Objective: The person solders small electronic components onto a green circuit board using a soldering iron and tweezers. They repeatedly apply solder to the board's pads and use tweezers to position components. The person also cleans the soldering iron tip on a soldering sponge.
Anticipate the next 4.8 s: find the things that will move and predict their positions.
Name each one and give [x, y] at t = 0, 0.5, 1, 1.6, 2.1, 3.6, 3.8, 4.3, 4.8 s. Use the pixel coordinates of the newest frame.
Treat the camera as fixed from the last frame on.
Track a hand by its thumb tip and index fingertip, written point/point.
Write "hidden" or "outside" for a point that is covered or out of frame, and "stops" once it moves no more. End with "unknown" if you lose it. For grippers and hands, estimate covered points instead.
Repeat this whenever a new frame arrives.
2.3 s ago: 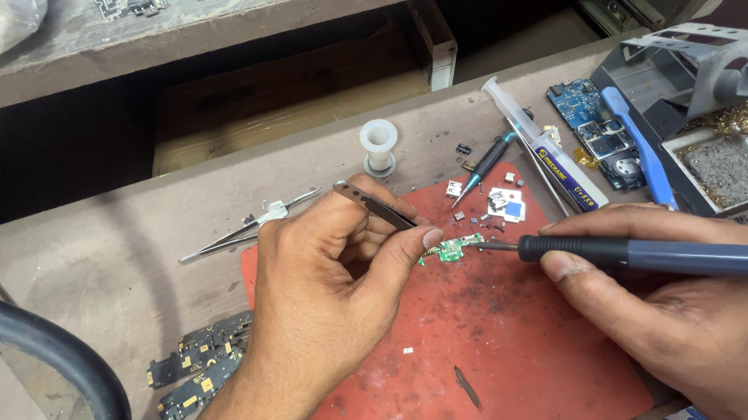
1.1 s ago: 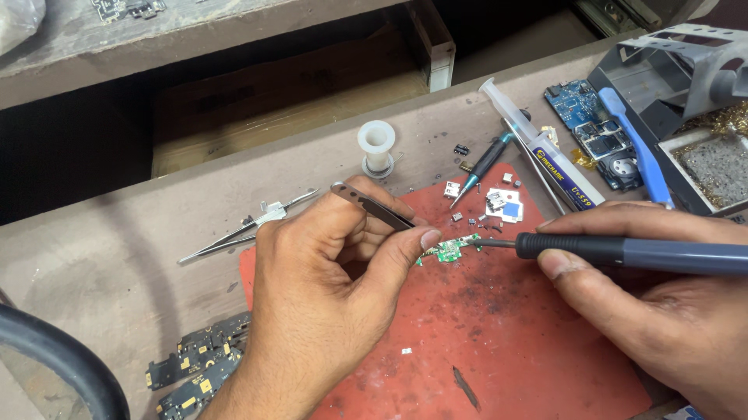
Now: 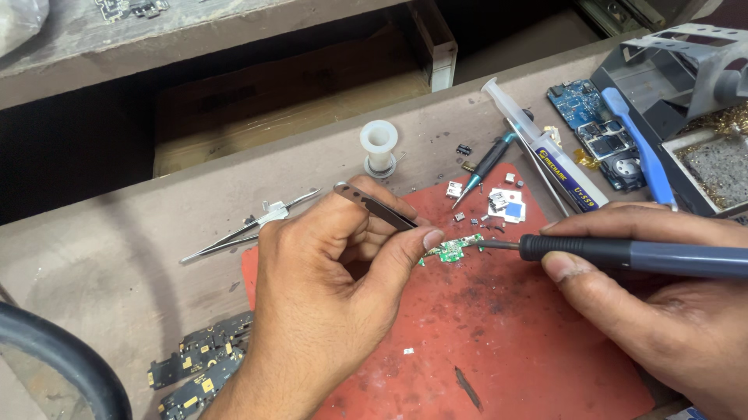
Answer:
black tweezers with holed handle: [382, 211] [383, 212] [382, 211] [384, 211] [363, 194] stops
blue and black soldering iron: [625, 254] [616, 254] [616, 256] [625, 252] [627, 249] [578, 259] stops
left hand: [424, 231]/[409, 234] [424, 230]/[410, 236] [423, 232]/[408, 237] [424, 231]/[409, 233] [398, 211]/[383, 220] [402, 220]/[367, 244] [402, 220]/[373, 240] stops
right hand: [554, 260]/[545, 238] [548, 261]/[543, 239] [550, 262]/[542, 240] [556, 256]/[552, 234] [556, 255]/[549, 233] [515, 267]/[515, 240] stops

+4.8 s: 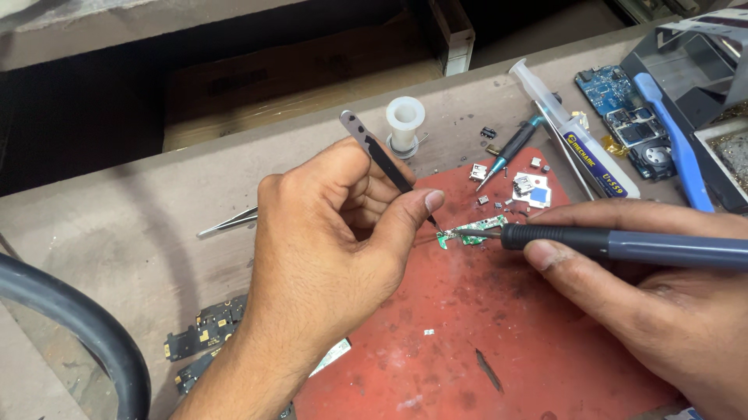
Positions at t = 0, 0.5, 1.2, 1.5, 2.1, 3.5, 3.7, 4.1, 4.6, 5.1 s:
blue and black soldering iron: [609, 244] [612, 246] [602, 257] [602, 260] [599, 272] [597, 266] stops
right hand: [540, 246]/[539, 224] [541, 248]/[539, 224] [543, 270]/[534, 242] [537, 274]/[529, 243] [533, 278]/[523, 241] [530, 273]/[522, 233] stops

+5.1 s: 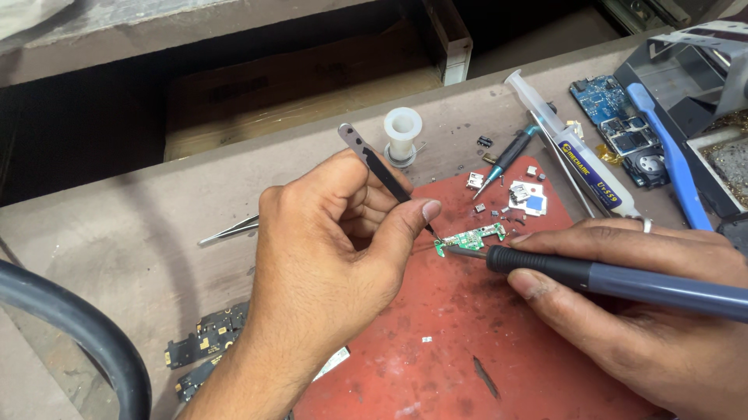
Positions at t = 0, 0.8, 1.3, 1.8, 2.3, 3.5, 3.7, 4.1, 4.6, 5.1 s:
blue and black soldering iron: [591, 276] [619, 264] [613, 274] [619, 276] [614, 278] [605, 272] [606, 272] [606, 273] stops
right hand: [525, 278]/[518, 237] [549, 267]/[539, 242] [539, 269]/[533, 238] [542, 271]/[541, 242] [541, 275]/[539, 247] [537, 268]/[531, 238] [536, 271]/[529, 238] stops

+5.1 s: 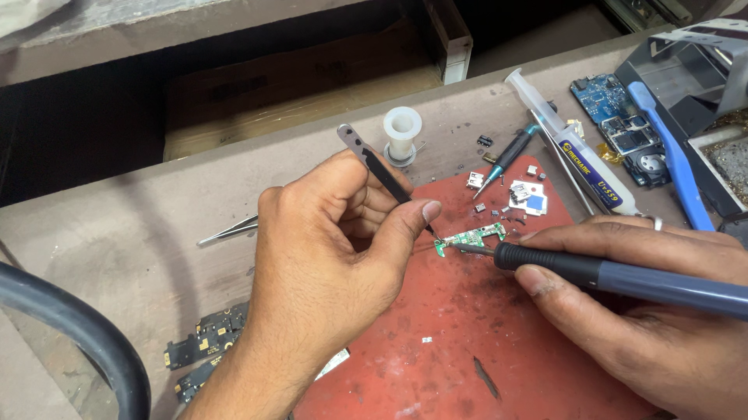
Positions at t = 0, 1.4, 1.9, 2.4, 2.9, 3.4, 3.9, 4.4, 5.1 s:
black tweezers with holed handle: [388, 181] [388, 181] [386, 181] [385, 181] [378, 167] [424, 135] [471, 100] [443, 106] [487, 136]
blue and black soldering iron: [601, 274] [595, 273] [594, 274] [697, 225] [698, 224] [704, 229] stops
small silver micro-USB connector: [475, 180] [475, 180] [475, 180] [475, 180] [475, 180] [475, 180] [476, 176] [467, 203] [471, 203]
left hand: [426, 202]/[395, 224] [427, 204]/[395, 223] [422, 204]/[396, 220] [421, 202]/[384, 227] [415, 183]/[401, 181] [446, 167]/[444, 146] [494, 134]/[477, 120] [480, 136]/[436, 155] [499, 175]/[504, 148]
right hand: [532, 273]/[526, 238] [532, 279]/[526, 239] [532, 278]/[527, 240] [641, 213]/[629, 198] [619, 212]/[613, 188] [624, 212]/[620, 188] stops

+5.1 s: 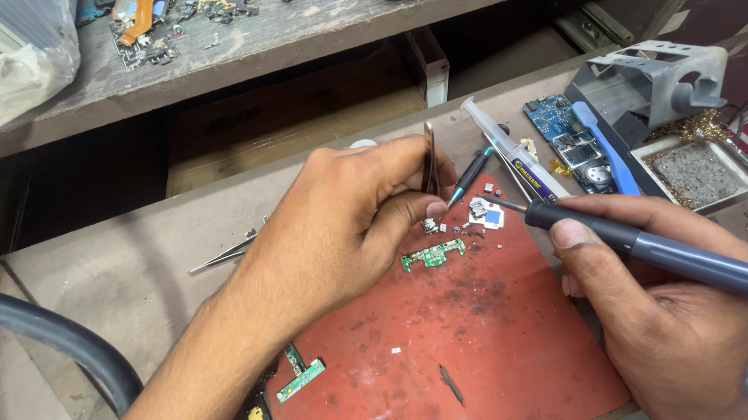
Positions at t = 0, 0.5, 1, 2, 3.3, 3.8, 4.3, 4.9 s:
black tweezers with holed handle: [430, 170] [431, 171] [427, 164] [395, 211] [404, 223] [401, 225] [384, 213] [394, 224]
small silver micro-USB connector: [430, 226] [430, 226] [429, 225] [412, 263] hidden hidden [416, 264] hidden
left hand: [443, 203]/[445, 180] [440, 207]/[442, 185] [438, 203]/[439, 181] [422, 243]/[398, 220] [422, 253]/[399, 229] [421, 255]/[395, 235] [410, 243]/[391, 225] [418, 256]/[379, 260]

